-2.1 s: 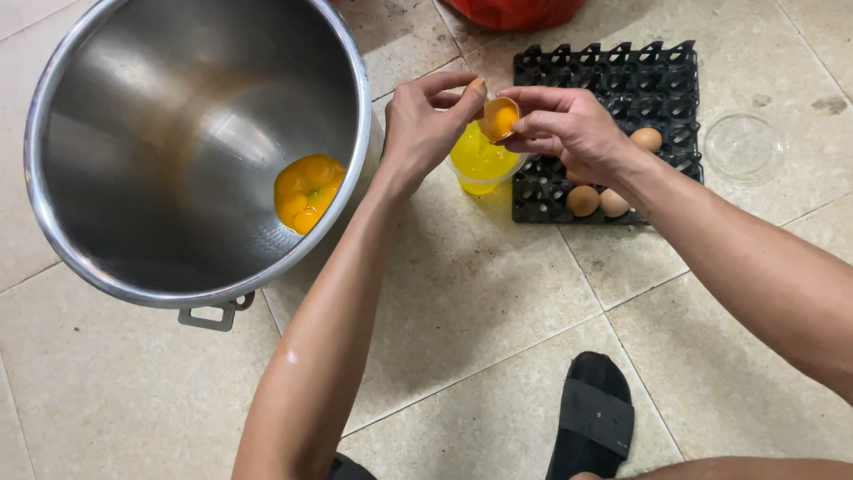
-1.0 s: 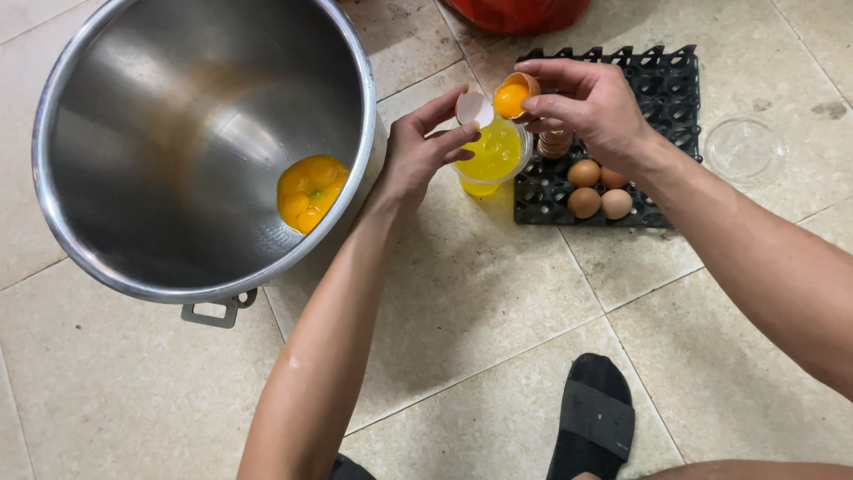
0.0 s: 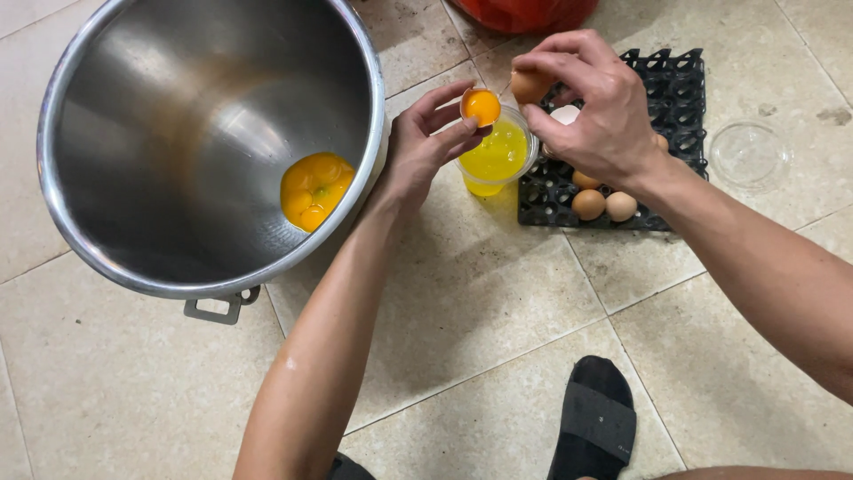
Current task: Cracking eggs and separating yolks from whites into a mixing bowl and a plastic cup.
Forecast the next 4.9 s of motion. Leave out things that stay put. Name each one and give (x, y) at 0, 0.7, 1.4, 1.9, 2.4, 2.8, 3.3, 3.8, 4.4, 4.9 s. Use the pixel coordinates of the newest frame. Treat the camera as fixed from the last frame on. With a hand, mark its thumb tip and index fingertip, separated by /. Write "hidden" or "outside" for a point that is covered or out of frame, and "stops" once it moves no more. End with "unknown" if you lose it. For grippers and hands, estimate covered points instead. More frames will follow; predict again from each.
smaller brown eggshell half: (480, 108) (480, 99) (481, 96) (477, 104) (485, 98) (357, 36) (298, 108) (473, 60) (567, 123) (567, 123)
larger brown eggshell half: (530, 85) (517, 93) (523, 85) (530, 81) (536, 100) (514, 124) (503, 118) (510, 42) (568, 120) (568, 120)
left hand: (477, 117)/(473, 81) (492, 117)/(481, 74) (489, 114)/(479, 70) (473, 119)/(471, 78) (474, 114)/(476, 71) (340, 61)/(342, 1) (279, 138)/(295, 99) (461, 104)/(469, 28) (487, 83)/(495, 36) (407, 55)/(413, 19)
right hand: (527, 104)/(518, 64) (531, 102)/(520, 72) (529, 99)/(522, 59) (526, 102)/(525, 66) (531, 116)/(523, 71) (516, 137)/(517, 101) (514, 130)/(507, 97) (515, 95)/(516, 20) (583, 124)/(588, 90) (593, 155)/(623, 150)

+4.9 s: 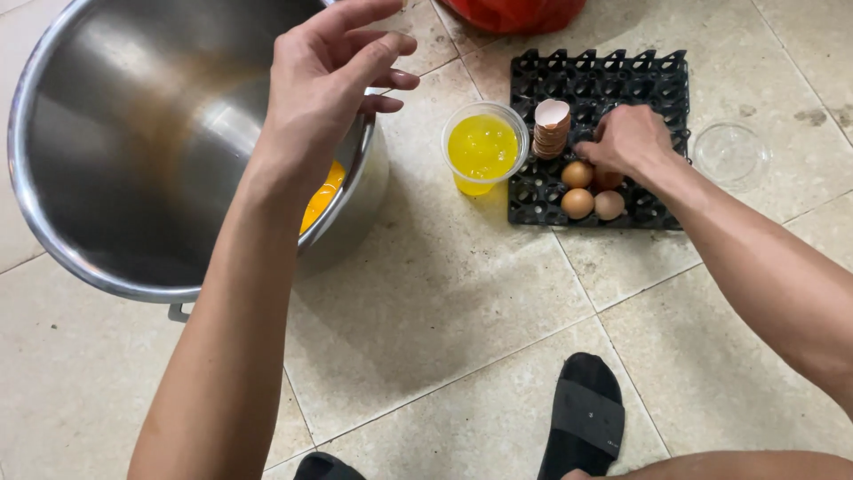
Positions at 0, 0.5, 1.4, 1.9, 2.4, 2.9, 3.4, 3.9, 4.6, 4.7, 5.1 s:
brown egg: (577, 175) (585, 129) (345, 26) (478, 102) (493, 149) (507, 137) (507, 135) (512, 115) (494, 94) (496, 92) (510, 84)
left hand: (391, 39)/(397, 2) (342, 36)/(349, 3) (387, 69)/outside (499, 127)/(484, 70) (504, 160)/(489, 133) (520, 145)/(499, 123) (503, 132)/(492, 111) (474, 103)/(472, 81) (463, 119)/(463, 92) (462, 120)/(462, 92) (456, 117)/(458, 90)
right hand: (574, 150)/(603, 145) (578, 137)/(582, 132) (422, 14)/outside (496, 122)/(477, 82) (500, 147)/(480, 137) (522, 139)/(506, 128) (523, 141)/(501, 120) (525, 124)/(501, 97) (495, 119)/(486, 77) (496, 115)/(489, 72) (511, 105)/(500, 67)

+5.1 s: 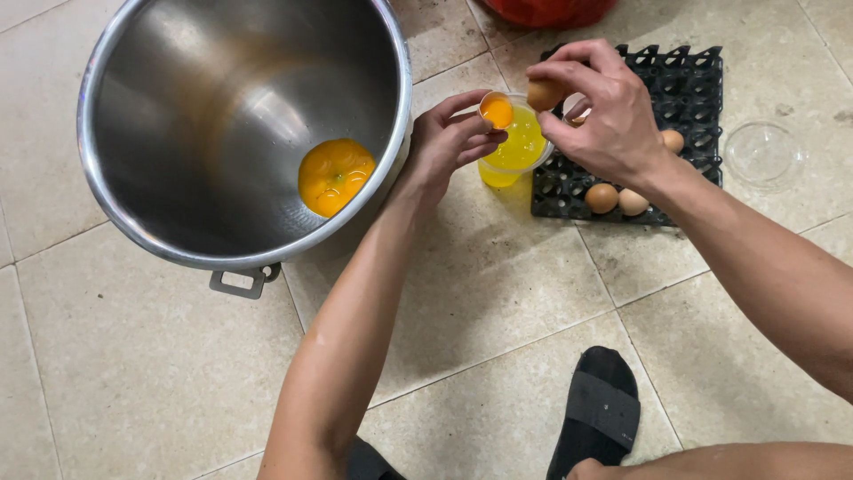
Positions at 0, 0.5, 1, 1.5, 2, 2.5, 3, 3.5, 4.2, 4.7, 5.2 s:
brown egg: (545, 93) (524, 101) (531, 94) (529, 89) (550, 87) (525, 103) (535, 92) (536, 79) (510, 173) (502, 188) (504, 190)
brown eggshell half: (496, 109) (496, 102) (485, 98) (499, 101) (499, 102) (496, 91) (497, 92) (507, 101) (497, 94) (499, 96) (499, 107)
left hand: (487, 121)/(489, 95) (505, 113)/(494, 81) (491, 115)/(482, 86) (492, 104)/(490, 88) (486, 104)/(489, 88) (510, 103)/(494, 75) (501, 100)/(491, 79) (497, 109)/(496, 91) (484, 105)/(483, 85) (491, 109)/(481, 90) (491, 122)/(483, 99)
right hand: (542, 111)/(533, 74) (537, 112)/(529, 77) (548, 107)/(536, 68) (532, 113)/(523, 65) (544, 104)/(538, 61) (538, 114)/(528, 79) (553, 103)/(539, 64) (542, 106)/(534, 55) (507, 185)/(534, 73) (504, 196)/(543, 88) (504, 196)/(545, 92)

